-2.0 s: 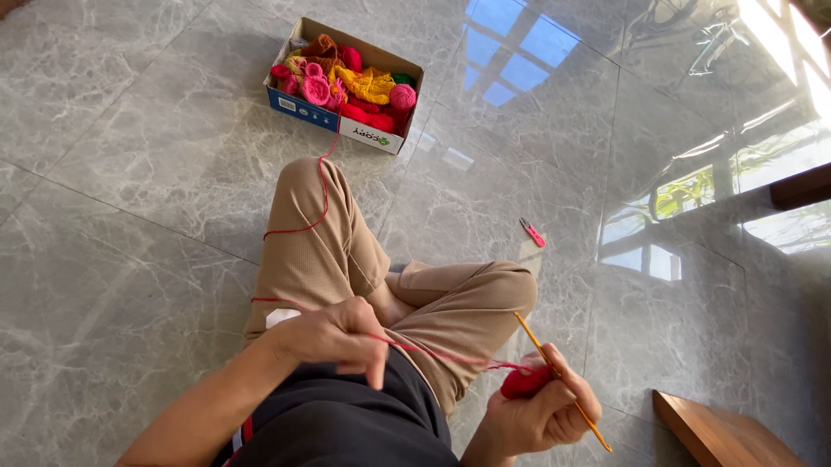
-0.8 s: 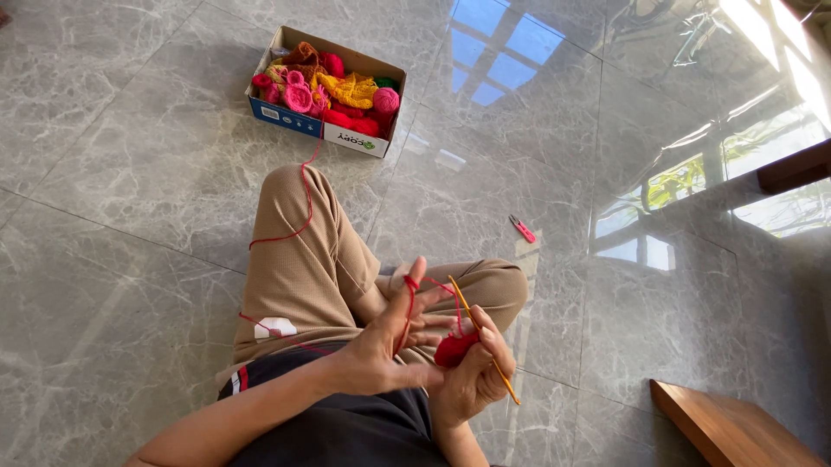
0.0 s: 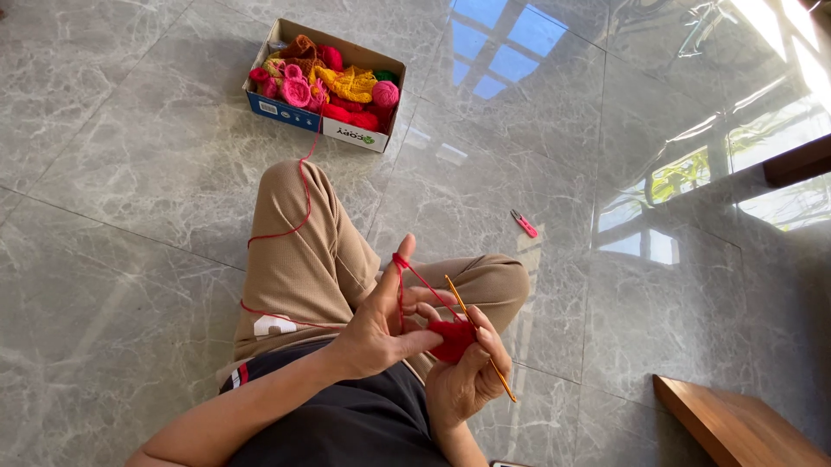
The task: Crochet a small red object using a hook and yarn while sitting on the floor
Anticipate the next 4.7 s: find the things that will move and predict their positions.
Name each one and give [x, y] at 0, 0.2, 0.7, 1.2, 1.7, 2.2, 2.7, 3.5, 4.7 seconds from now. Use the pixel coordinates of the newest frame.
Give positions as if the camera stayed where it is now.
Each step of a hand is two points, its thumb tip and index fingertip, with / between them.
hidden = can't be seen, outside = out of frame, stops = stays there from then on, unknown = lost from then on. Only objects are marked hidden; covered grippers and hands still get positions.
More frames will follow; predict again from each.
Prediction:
orange crochet hook: [480, 339] [475, 339] [476, 352] [474, 357] [485, 350] [500, 359] [503, 384] [460, 369] [458, 348]
small red crochet piece with trailing yarn: [451, 341] [435, 333] [421, 332] [426, 343] [419, 347] [416, 350] [422, 352] [430, 359] [430, 349]
left hand: [434, 344]/[408, 239] [423, 326]/[407, 243] [432, 344]/[394, 237] [427, 350]/[431, 266] [425, 354]/[409, 252] [414, 361]/[431, 291] [427, 364]/[427, 285] [431, 362]/[415, 254] [441, 354]/[419, 259]
right hand: [481, 353]/[481, 339] [477, 349]/[476, 340] [481, 364]/[477, 348] [477, 366]/[482, 366] [508, 355]/[489, 343] [519, 365]/[501, 351] [515, 399]/[503, 376] [459, 376]/[460, 371] [453, 344]/[453, 342]

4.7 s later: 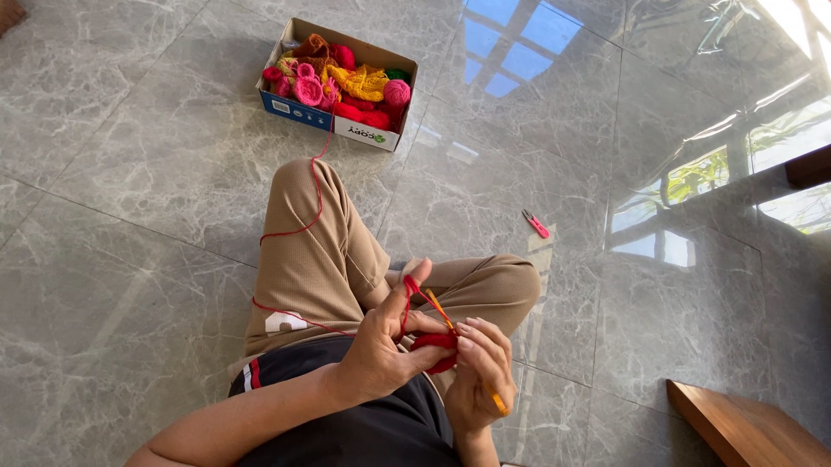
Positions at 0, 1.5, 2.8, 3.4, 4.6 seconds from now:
orange crochet hook: [465, 350] [470, 358] [493, 381] [493, 387] [496, 367]
small red crochet piece with trailing yarn: [436, 352] [423, 350] [410, 345] [403, 336] [438, 371]
left hand: [448, 356]/[426, 260] [429, 354]/[445, 278] [413, 353]/[446, 295] [401, 344]/[440, 297] [445, 376]/[429, 264]
right hand: [459, 347]/[460, 345] [476, 373]/[472, 368] [501, 387]/[499, 382] [505, 391]/[501, 387] [509, 378]/[505, 367]

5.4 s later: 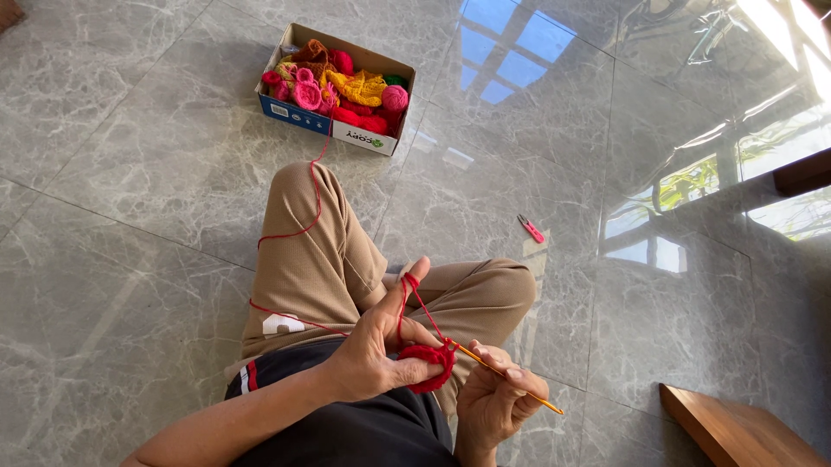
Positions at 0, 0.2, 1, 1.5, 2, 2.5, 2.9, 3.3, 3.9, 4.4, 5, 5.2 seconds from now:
orange crochet hook: [506, 376] [502, 380] [482, 360] [476, 360] [459, 367] [483, 369] [490, 379] [487, 386] [482, 355] [468, 373] [500, 374] [506, 382]
small red crochet piece with trailing yarn: [427, 367] [421, 364] [442, 363] [430, 365] [423, 369] [415, 359] [413, 358] [398, 349] [431, 361] [432, 353] [436, 357] [438, 360]
left hand: [434, 372]/[420, 260] [424, 367]/[427, 266] [446, 371]/[436, 275] [440, 363]/[429, 265] [432, 355]/[433, 266] [423, 346]/[436, 270] [423, 344]/[439, 271] [407, 336]/[437, 282] [439, 378]/[453, 291] [441, 362]/[445, 290] [430, 363]/[445, 334] [431, 364]/[447, 342]
right hand: [518, 386]/[513, 377] [514, 390]/[509, 381] [493, 375]/[489, 364] [489, 378]/[482, 361] [456, 380]/[457, 375] [491, 381]/[489, 371] [498, 390]/[496, 382] [502, 397]/[499, 395] [504, 369]/[488, 354] [467, 372]/[461, 370] [525, 388]/[509, 370] [527, 394]/[511, 377]

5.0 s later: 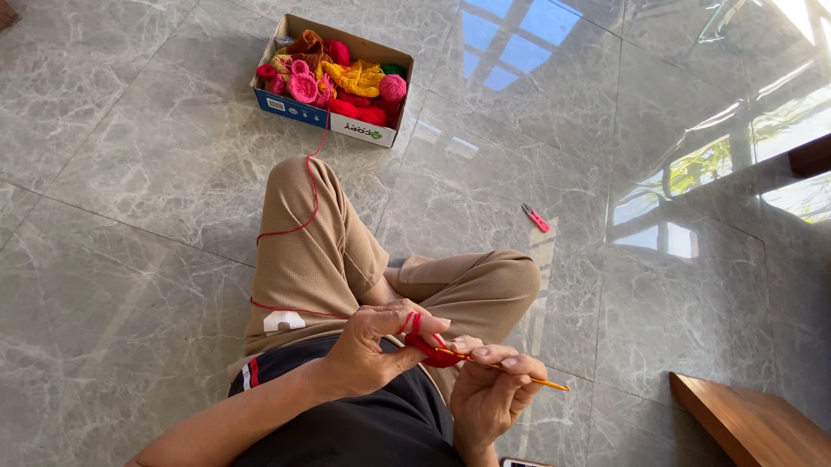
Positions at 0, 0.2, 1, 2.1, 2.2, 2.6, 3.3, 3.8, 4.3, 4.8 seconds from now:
orange crochet hook: [500, 367] [506, 375] [509, 403] [464, 391] [459, 379] [494, 385] [511, 379] [485, 363] [501, 369] [525, 409]
small red crochet piece with trailing yarn: [435, 352] [437, 354] [440, 354] [440, 362] [439, 361] [440, 366] [427, 359] [444, 365] [483, 405] [510, 449]
left hand: [429, 357]/[443, 328] [431, 358]/[446, 335] [438, 357]/[442, 334] [441, 363]/[445, 305] [443, 365]/[448, 298] [437, 372]/[449, 336] [411, 358]/[447, 324] [435, 369]/[465, 327] [395, 288]/[387, 273] [436, 305]/[425, 290]
right hand: [526, 381]/[510, 362] [528, 387]/[512, 370] [517, 413]/[517, 397] [453, 390]/[459, 393] [451, 386]/[454, 388] [506, 400]/[503, 388] [529, 393]/[517, 375] [498, 377]/[490, 363] [520, 362]/[513, 358] [552, 401]/[539, 393]

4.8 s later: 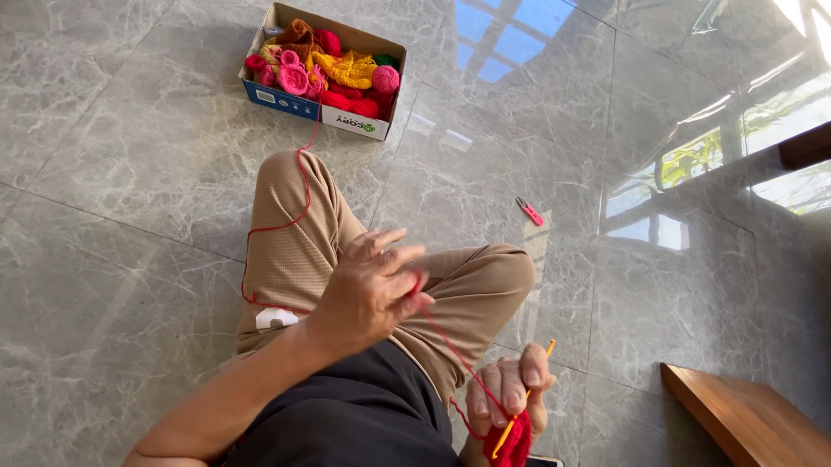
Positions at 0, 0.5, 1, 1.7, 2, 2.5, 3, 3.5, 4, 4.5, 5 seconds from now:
orange crochet hook: [523, 400] [492, 338] [475, 362] [488, 371] [487, 377] [483, 364] [492, 374] [506, 358] [502, 362] [494, 363] [509, 371]
small red crochet piece with trailing yarn: [508, 440] [456, 365] [435, 342] [414, 339] [406, 333] [432, 354] [445, 357] [454, 367] [453, 369] [435, 345] [421, 350]
left hand: [433, 297]/[421, 282] [422, 290]/[397, 296] [446, 350]/[446, 270] [422, 340]/[438, 282] [414, 333]/[434, 291] [441, 361]/[457, 301] [439, 352]/[441, 265] [418, 311]/[404, 322] [422, 297]/[432, 292] [438, 368]/[412, 236] [434, 350]/[431, 247]
right hand: [550, 391]/[537, 383] [515, 342]/[500, 333] [475, 365]/[476, 364] [495, 379]/[493, 369] [494, 391]/[489, 377] [489, 367]/[487, 363] [494, 386]/[503, 387] [530, 371]/[515, 354] [529, 377]/[514, 361] [514, 378]/[504, 365] [522, 384]/[518, 371]

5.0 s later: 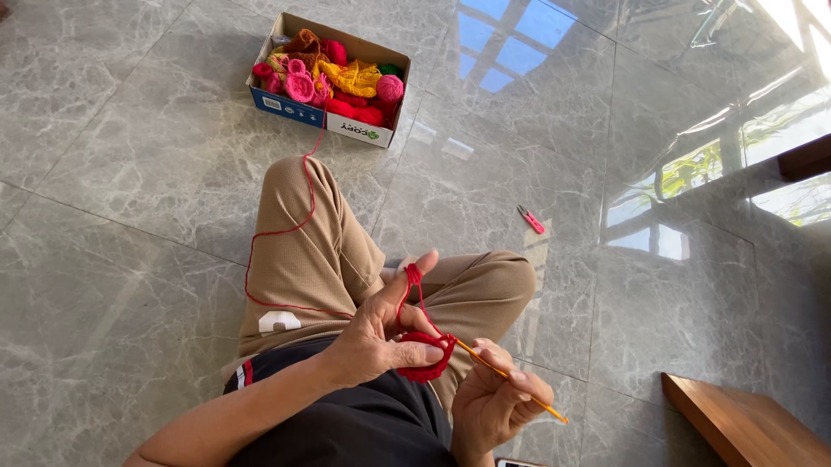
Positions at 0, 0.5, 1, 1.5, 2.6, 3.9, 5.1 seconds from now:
orange crochet hook: [509, 379] [503, 392] [479, 375] [486, 372] [499, 352] [478, 347] [509, 375]
small red crochet piece with trailing yarn: [422, 357] [410, 346] [441, 370] [448, 362] [430, 353] [430, 349] [428, 340]
left hand: [435, 356]/[433, 255] [420, 346]/[427, 252] [449, 381]/[439, 277] [426, 332]/[421, 273] [434, 351]/[404, 245] [436, 358]/[434, 279] [427, 346]/[430, 332]
right hand: [521, 392]/[517, 379] [519, 402]/[515, 395] [484, 385]/[482, 376] [494, 383]/[490, 374] [517, 363]/[510, 349] [501, 361]/[491, 342] [526, 388]/[513, 369]

